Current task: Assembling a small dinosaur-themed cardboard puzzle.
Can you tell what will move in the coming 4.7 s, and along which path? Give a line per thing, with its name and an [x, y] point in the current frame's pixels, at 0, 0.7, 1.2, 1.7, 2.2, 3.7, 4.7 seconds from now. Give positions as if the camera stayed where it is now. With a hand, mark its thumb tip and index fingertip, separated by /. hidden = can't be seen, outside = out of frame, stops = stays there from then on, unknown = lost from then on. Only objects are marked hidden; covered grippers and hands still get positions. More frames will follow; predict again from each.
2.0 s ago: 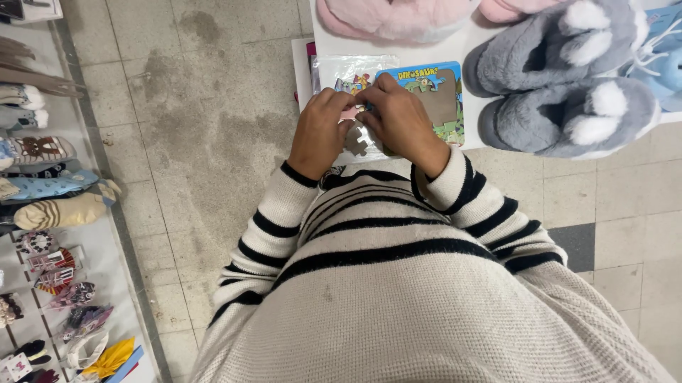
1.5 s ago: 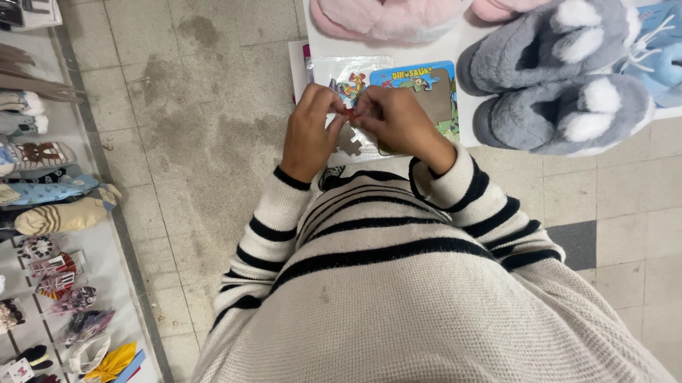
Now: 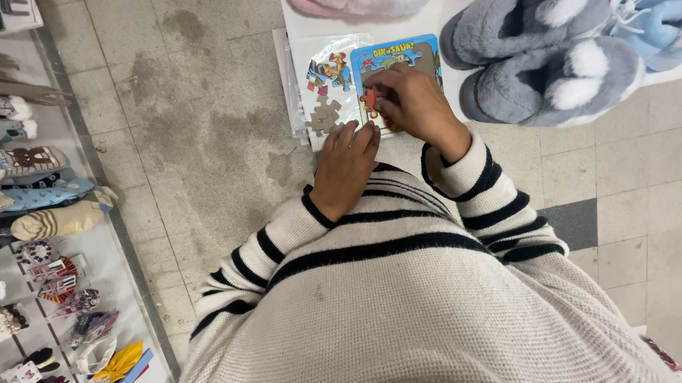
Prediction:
red puzzle piece: [372, 99] [342, 78] [320, 86] stops
blue and yellow puzzle piece: [328, 110] [328, 110] [335, 105] [342, 99] [379, 94] [379, 86] [375, 111]
left hand: [375, 162]/[376, 130] [341, 136]/[332, 103] [330, 131]/[331, 108] [333, 127]/[321, 107] [342, 124]/[345, 102] [362, 144]/[368, 124] [368, 118]/[353, 85]
right hand: [378, 105]/[369, 85] [354, 76]/[354, 69] [339, 138]/[338, 116] [357, 102]/[357, 96] [393, 86]/[388, 80] [391, 82]/[384, 65] [395, 117]/[391, 100]

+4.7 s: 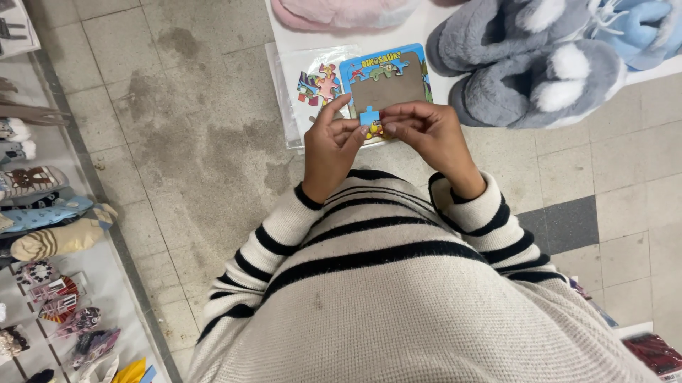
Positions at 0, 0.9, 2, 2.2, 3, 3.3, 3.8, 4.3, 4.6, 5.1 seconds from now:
blue and yellow puzzle piece: [371, 121] [358, 96] [356, 100] [354, 102] [335, 120] stops
yellow and red puzzle piece: hidden hidden hidden hidden [316, 140] [319, 141] [321, 142] [329, 137] [337, 142] [329, 145]
left hand: [365, 128]/[349, 95] [352, 106]/[338, 59] [348, 103]/[344, 68] [342, 108]/[349, 75] [321, 151]/[304, 134] [320, 155]/[305, 144] [311, 155]/[304, 145] [300, 148]/[300, 147] [306, 148]/[309, 141] [304, 144]/[301, 136]
right hand: [391, 127]/[386, 110] [372, 106]/[366, 92] [358, 116]/[355, 91] [362, 114]/[359, 91] [346, 142]/[339, 124] [328, 151]/[322, 135] [329, 151]/[333, 138] [344, 148]/[344, 143] [349, 150]/[342, 143] [326, 155]/[316, 141]

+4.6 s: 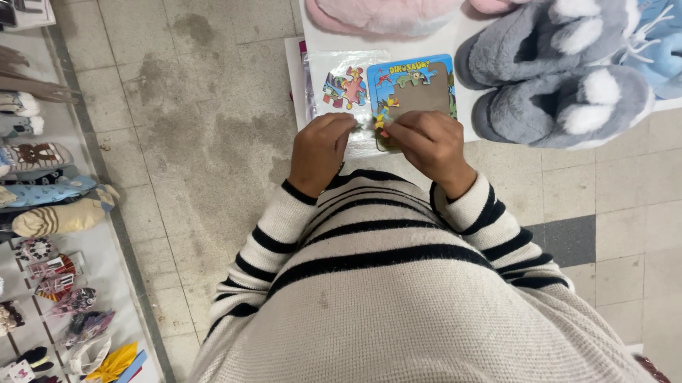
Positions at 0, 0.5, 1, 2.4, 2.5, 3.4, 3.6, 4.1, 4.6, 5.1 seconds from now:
red puzzle piece: [352, 88] [352, 88] [352, 88] [358, 93] [359, 102] [350, 114] stops
yellow and red puzzle piece: [382, 126] [372, 128] [363, 131] [352, 138] [352, 138] hidden hidden hidden hidden hidden
blue sky puzzle piece: hidden hidden hidden hidden hidden [364, 94] [363, 99] [455, 75] [450, 54] [446, 57]
left hand: [348, 129]/[353, 122] [348, 124]/[346, 116] [348, 132]/[346, 125] [338, 116]/[347, 93] [337, 115]/[348, 94] [347, 111]/[347, 84] [347, 109]/[349, 85] [364, 116]/[364, 80] [424, 106]/[430, 67] [423, 102]/[431, 63]
right hand: [393, 135]/[389, 126] [370, 137]/[363, 121] [381, 131]/[381, 125] [358, 110]/[367, 83] [357, 110]/[366, 89] [362, 108]/[370, 87] [362, 109]/[370, 89] [462, 76]/[465, 64] [460, 55]/[461, 44] [442, 66]/[444, 50]

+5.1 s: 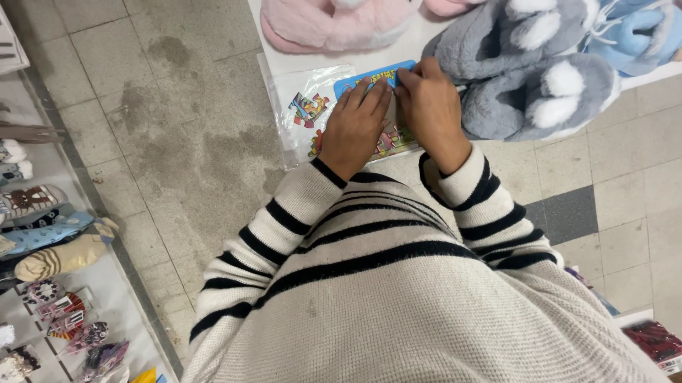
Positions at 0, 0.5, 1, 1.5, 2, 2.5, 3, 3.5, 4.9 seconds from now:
blue sky puzzle piece: [402, 80] [403, 80] [404, 80] [401, 80] [399, 87] [397, 84] [396, 86] hidden [467, 130]
left hand: [386, 123]/[388, 87] [385, 120]/[388, 86] [378, 117]/[385, 87] [383, 125]/[385, 90] [381, 123]/[384, 92] [378, 122]/[380, 92] [375, 124]/[375, 92] [376, 122]/[374, 95] [342, 255]/[327, 232]
right hand: [400, 89]/[399, 74] [399, 90]/[401, 71] [395, 93]/[401, 77] [404, 100]/[400, 81] [401, 107]/[397, 92] [397, 102]/[390, 83] [397, 101]/[390, 84] [385, 102]/[385, 76] [365, 246]/[337, 224]

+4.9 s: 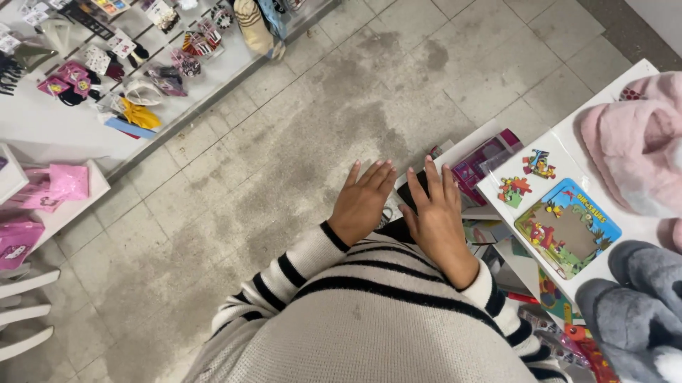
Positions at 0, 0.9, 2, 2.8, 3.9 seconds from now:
left hand: [381, 194]/[392, 170] [390, 203]/[401, 176] [398, 203]/[406, 174] [389, 198]/[398, 178] [388, 198]/[401, 176]

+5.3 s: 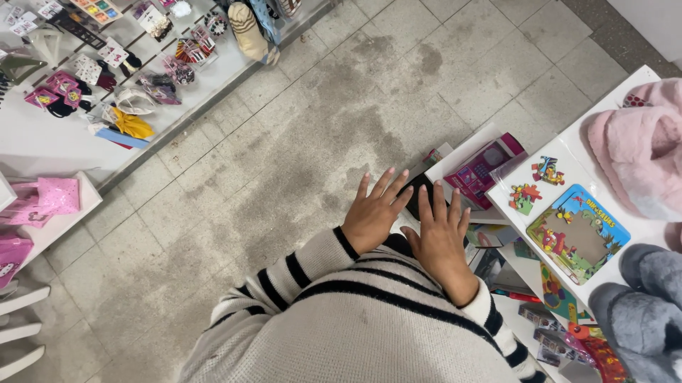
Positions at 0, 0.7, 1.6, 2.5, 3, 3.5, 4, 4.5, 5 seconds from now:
green puzzle piece: [524, 205] [524, 205] [524, 205] [524, 205] [524, 205] [493, 188] [465, 172] [438, 157] [446, 182]
left hand: [393, 212]/[409, 188] [401, 222]/[414, 185] [399, 217]/[415, 185] [383, 210]/[407, 180] [375, 197]/[403, 172] [388, 177]/[417, 157] [398, 170]/[423, 151] [409, 172]/[432, 147] [409, 174]/[428, 156]
right hand: [404, 231]/[423, 189] [403, 232]/[424, 191] [403, 232]/[425, 190] [384, 222]/[415, 184] [380, 213]/[417, 183] [412, 180]/[428, 159] [424, 166]/[435, 147] [433, 163]/[449, 156] [453, 185]/[455, 173]

